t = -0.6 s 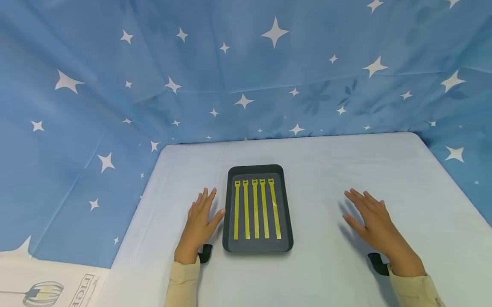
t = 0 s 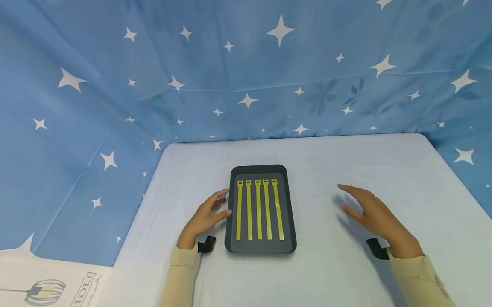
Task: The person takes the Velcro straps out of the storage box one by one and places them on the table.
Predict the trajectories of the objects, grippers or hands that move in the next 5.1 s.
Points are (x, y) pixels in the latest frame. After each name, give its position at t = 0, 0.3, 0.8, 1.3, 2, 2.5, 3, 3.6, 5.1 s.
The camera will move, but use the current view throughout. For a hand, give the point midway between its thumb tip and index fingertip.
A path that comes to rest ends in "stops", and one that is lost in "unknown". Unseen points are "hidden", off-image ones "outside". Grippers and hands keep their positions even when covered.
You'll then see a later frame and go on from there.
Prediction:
yellow Velcro strap: (239, 210) (239, 210) (239, 210) (239, 210) (239, 210) (239, 210) (239, 210) (239, 210) (239, 183)
right hand: (345, 199) (339, 196) (330, 194) (316, 193) (291, 189) (274, 189) (258, 191) (244, 196) (246, 181)

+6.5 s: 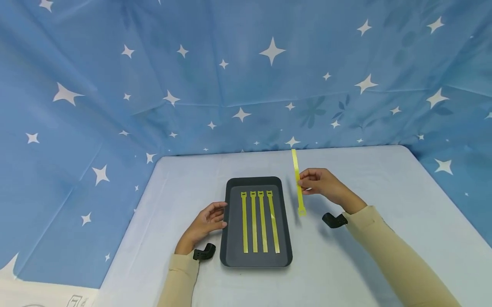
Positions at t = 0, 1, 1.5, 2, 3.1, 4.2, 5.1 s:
yellow Velcro strap: (298, 182) (310, 218) (307, 221) stops
right hand: (302, 183) (310, 217) (309, 207) (287, 190) (254, 201) (245, 214) (246, 212)

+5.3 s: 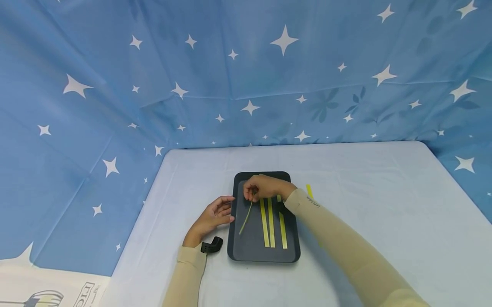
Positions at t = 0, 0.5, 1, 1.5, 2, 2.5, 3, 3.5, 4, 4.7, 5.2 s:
yellow Velcro strap: (251, 205) (250, 187) (253, 181) (266, 178) (286, 177) (307, 182) (325, 191) (334, 206) (336, 216) (335, 221) (335, 221)
right hand: (254, 201) (252, 188) (258, 183) (270, 180) (288, 176) (308, 179) (325, 187) (332, 202) (333, 212) (334, 206) (321, 198)

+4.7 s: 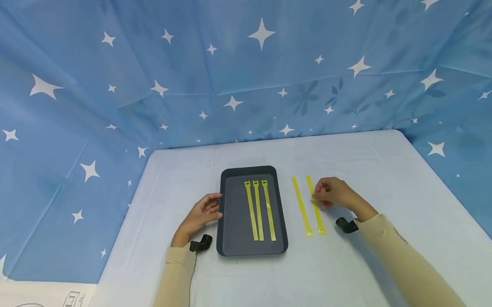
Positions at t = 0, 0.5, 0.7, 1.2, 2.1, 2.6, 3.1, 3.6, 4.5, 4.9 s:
yellow Velcro strap: (251, 211) (251, 211) (251, 211) (251, 211) (251, 211) (251, 211) (251, 211) (251, 211) (248, 209) (244, 203)
right hand: (318, 197) (305, 190) (302, 189) (292, 187) (271, 190) (259, 191) (252, 194) (250, 197) stops

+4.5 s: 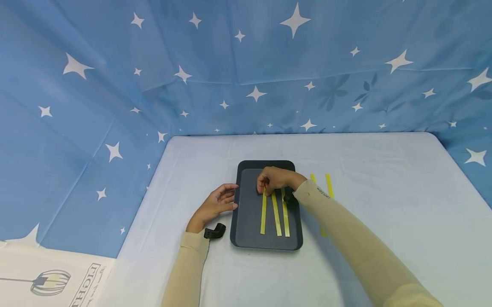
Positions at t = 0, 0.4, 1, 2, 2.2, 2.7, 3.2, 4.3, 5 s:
yellow Velcro strap: (264, 204) (261, 198) (260, 180) (271, 166) (276, 167) (296, 168) (317, 171) (356, 192) (359, 204)
right hand: (266, 195) (267, 193) (264, 180) (276, 174) (280, 175) (298, 176) (316, 176) (350, 191) (351, 203)

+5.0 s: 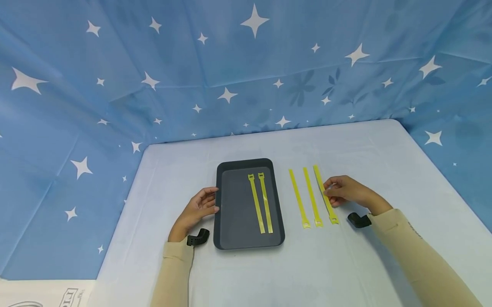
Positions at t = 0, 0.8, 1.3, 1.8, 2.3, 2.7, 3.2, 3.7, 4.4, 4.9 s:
right hand: (327, 193) (323, 189) (309, 182) (298, 180) (288, 181) (279, 183) (270, 185) (262, 188) (256, 191) (256, 191)

